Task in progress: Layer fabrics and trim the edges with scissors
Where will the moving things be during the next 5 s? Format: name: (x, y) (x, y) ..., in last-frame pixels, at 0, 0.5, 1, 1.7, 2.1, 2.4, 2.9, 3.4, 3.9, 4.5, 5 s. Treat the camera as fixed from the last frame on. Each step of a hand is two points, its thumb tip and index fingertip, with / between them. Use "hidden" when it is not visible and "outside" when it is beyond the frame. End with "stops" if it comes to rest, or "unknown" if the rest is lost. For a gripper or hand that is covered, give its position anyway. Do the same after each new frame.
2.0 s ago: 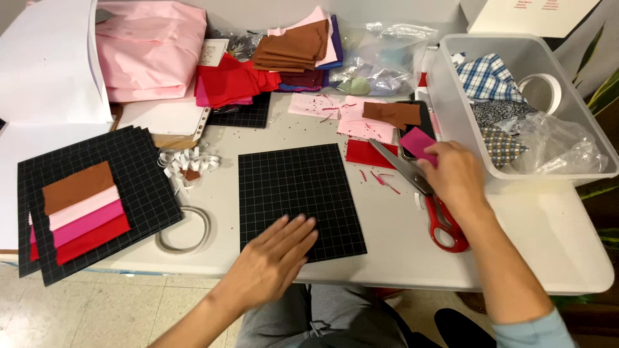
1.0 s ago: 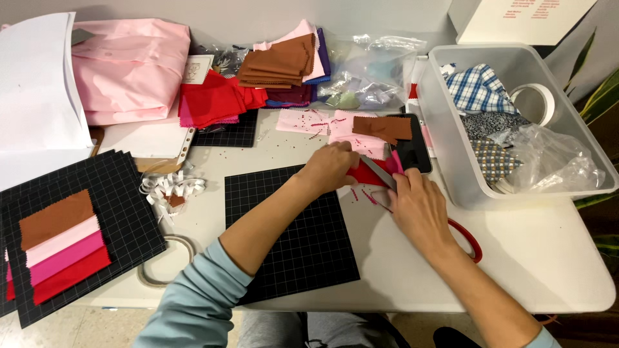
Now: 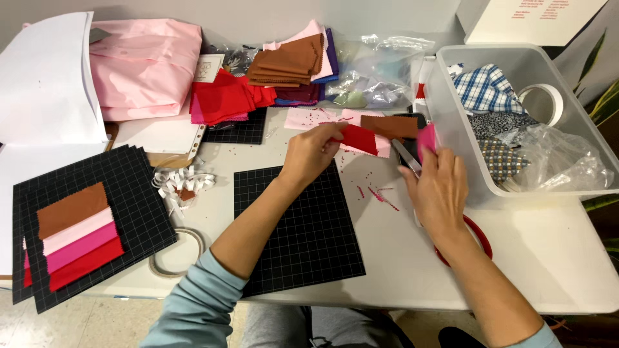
magenta fabric swatch: (427, 139) (361, 128) (430, 92) (441, 94) (448, 94) (449, 94) (367, 97) (341, 116) (350, 109) (341, 125) (298, 160)
red fabric swatch: (356, 138) (329, 126) (376, 121) (402, 125) (391, 126) (391, 126) (319, 144) (292, 151) (291, 156) (294, 175) (271, 206)
left hand: (335, 140)/(341, 137) (319, 138)/(321, 140) (374, 142)/(340, 94) (386, 142)/(340, 86) (365, 112)/(323, 72) (375, 137)/(327, 83) (311, 140)/(322, 132) (257, 131)/(299, 140) (280, 157)/(298, 147) (284, 180)/(300, 163) (275, 175)/(259, 148)
right hand: (403, 169)/(424, 154) (347, 127)/(364, 121) (393, 125)/(433, 89) (405, 131)/(445, 93) (410, 128)/(450, 94) (412, 127)/(454, 93) (336, 144)/(371, 98) (320, 157)/(344, 114) (345, 135)/(351, 111) (350, 136)/(351, 121) (308, 169)/(310, 141)

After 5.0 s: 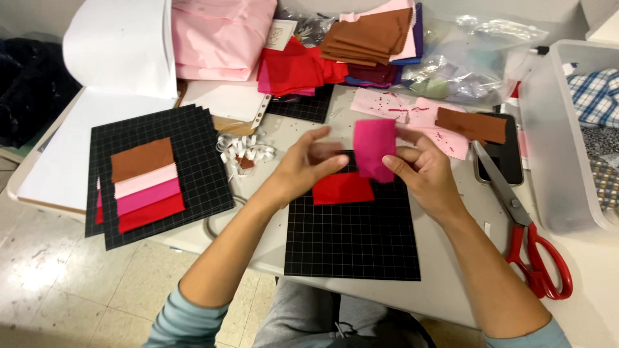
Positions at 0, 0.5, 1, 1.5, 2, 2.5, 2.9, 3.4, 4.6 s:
magenta fabric swatch: (374, 150) (350, 154) (340, 184) (340, 177) (335, 187) stops
left hand: (350, 162)/(332, 130) (351, 147)/(346, 135) (307, 179)/(323, 175) (326, 228)/(332, 206) (322, 230)/(330, 207) (317, 233)/(326, 211) (312, 223)/(321, 203) (350, 222)/(337, 191) (352, 226)/(338, 195)
right hand: (385, 161)/(391, 131) (374, 168)/(373, 156) (360, 196)/(358, 195) (354, 191)/(354, 191) (352, 197)/(354, 201) (357, 195)/(336, 199) (354, 196)/(336, 195) (352, 195)/(340, 193) (349, 191)/(336, 191)

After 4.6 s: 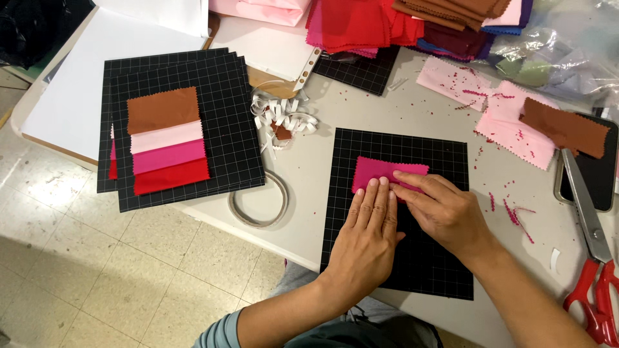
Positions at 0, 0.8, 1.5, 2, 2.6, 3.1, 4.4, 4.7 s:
magenta fabric swatch: (390, 178) (391, 179) (391, 181) (393, 183) (393, 183) (406, 186) (474, 133) (472, 138)
left hand: (404, 231)/(394, 192) (403, 230)/(391, 190) (402, 232)/(398, 195) (400, 234)/(419, 200) (413, 242)/(420, 205) (403, 218)/(383, 151) (464, 120)/(476, 122) (457, 125)/(479, 126)
right hand: (408, 189)/(393, 187) (412, 192)/(394, 189) (413, 201)/(414, 200) (457, 185)/(453, 173) (430, 189)/(434, 155) (428, 184)/(422, 173) (505, 161)/(518, 142) (503, 159)/(520, 144)

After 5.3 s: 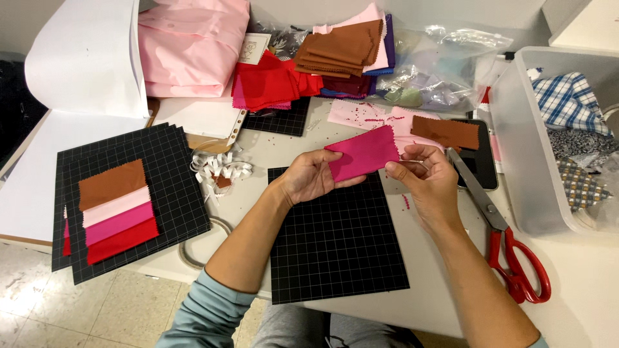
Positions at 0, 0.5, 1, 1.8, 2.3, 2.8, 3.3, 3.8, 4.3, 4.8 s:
magenta fabric swatch: (363, 154) (365, 161) (367, 167) (367, 169) (366, 169) (367, 170) (366, 169) (366, 165) (377, 160) (397, 144)
red fabric swatch: hidden (378, 136) (378, 146) (375, 149) hidden hidden hidden hidden hidden hidden
left hand: (342, 153)/(363, 145) (344, 155)/(366, 153) (349, 165)/(370, 159) (358, 193)/(372, 166) (358, 193)/(371, 168) (359, 191)/(372, 167) (358, 188)/(371, 163) (358, 186)/(371, 160) (360, 174)/(362, 135) (414, 178)/(421, 147)
right hand: (388, 165)/(407, 151) (384, 163)/(408, 141) (380, 163)/(401, 149) (380, 163)/(399, 150) (380, 164)/(399, 151) (379, 164)/(399, 151) (381, 163)/(401, 151) (385, 164)/(412, 149) (389, 160)/(399, 144) (422, 156)/(442, 132)

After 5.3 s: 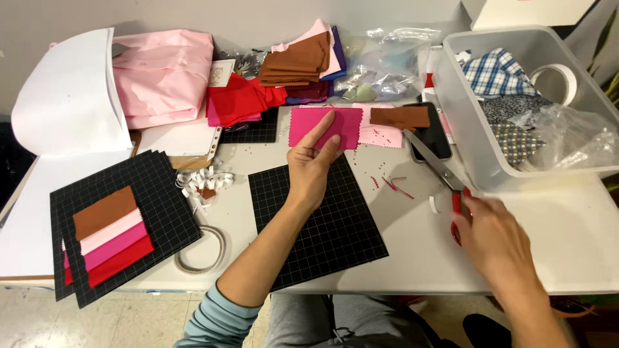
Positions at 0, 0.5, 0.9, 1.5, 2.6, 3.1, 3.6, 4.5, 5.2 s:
magenta fabric swatch: (325, 128) (322, 125) (328, 105) (346, 79) (341, 81) (338, 82) (335, 83) (335, 85) (338, 87)
red-handled pinking shears: (457, 187) (452, 183) (470, 155) (392, 174) (392, 167) (389, 170) (386, 169) (386, 169) (395, 165)
left hand: (338, 139)/(330, 113) (349, 144)/(329, 109) (356, 132)/(332, 99) (389, 106)/(354, 58) (383, 104)/(348, 58) (379, 107)/(344, 65) (370, 111)/(340, 73) (369, 110)/(339, 71) (370, 116)/(340, 78)
right hand: (457, 216)/(465, 200) (459, 223)/(469, 228) (443, 203)/(448, 184) (406, 255)/(376, 189) (400, 235)/(373, 195) (384, 232)/(370, 200) (383, 232)/(369, 202) (373, 228)/(371, 209) (377, 212)/(380, 200)

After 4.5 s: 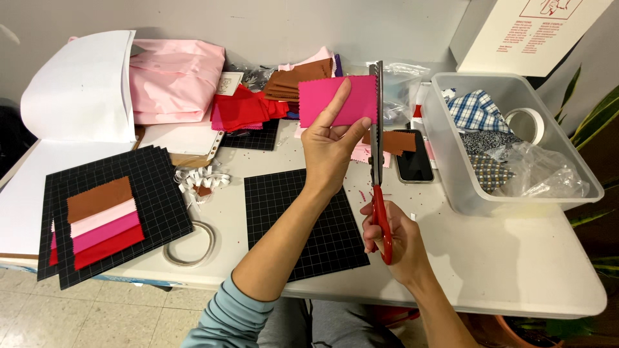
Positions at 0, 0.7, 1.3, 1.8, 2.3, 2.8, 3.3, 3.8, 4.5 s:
magenta fabric swatch: (339, 102) (341, 104) (292, 137) (285, 196) (285, 234) stops
red-handled pinking shears: (377, 181) (386, 177) (385, 206) (392, 204) (416, 196) (414, 204) (414, 202) (409, 197) (409, 197)
brown fabric swatch: (396, 141) (396, 141) (396, 141) (396, 141) (396, 141) (390, 139) (396, 137) (407, 108) (349, 123)
left hand: (368, 124)/(344, 88) (367, 130)/(344, 95) (315, 153)/(299, 121) (307, 206)/(285, 182) (298, 254)/(311, 230) (359, 142)/(362, 138) (377, 134)/(373, 139) (385, 109)/(388, 106) (330, 141)/(331, 121)
right hand: (362, 229)/(361, 215) (367, 216)/(371, 206) (402, 247)/(393, 227) (397, 243)/(401, 227) (421, 236)/(421, 220) (439, 241)/(437, 215) (440, 239)/(438, 221) (437, 173)/(430, 167) (364, 127)/(381, 107)

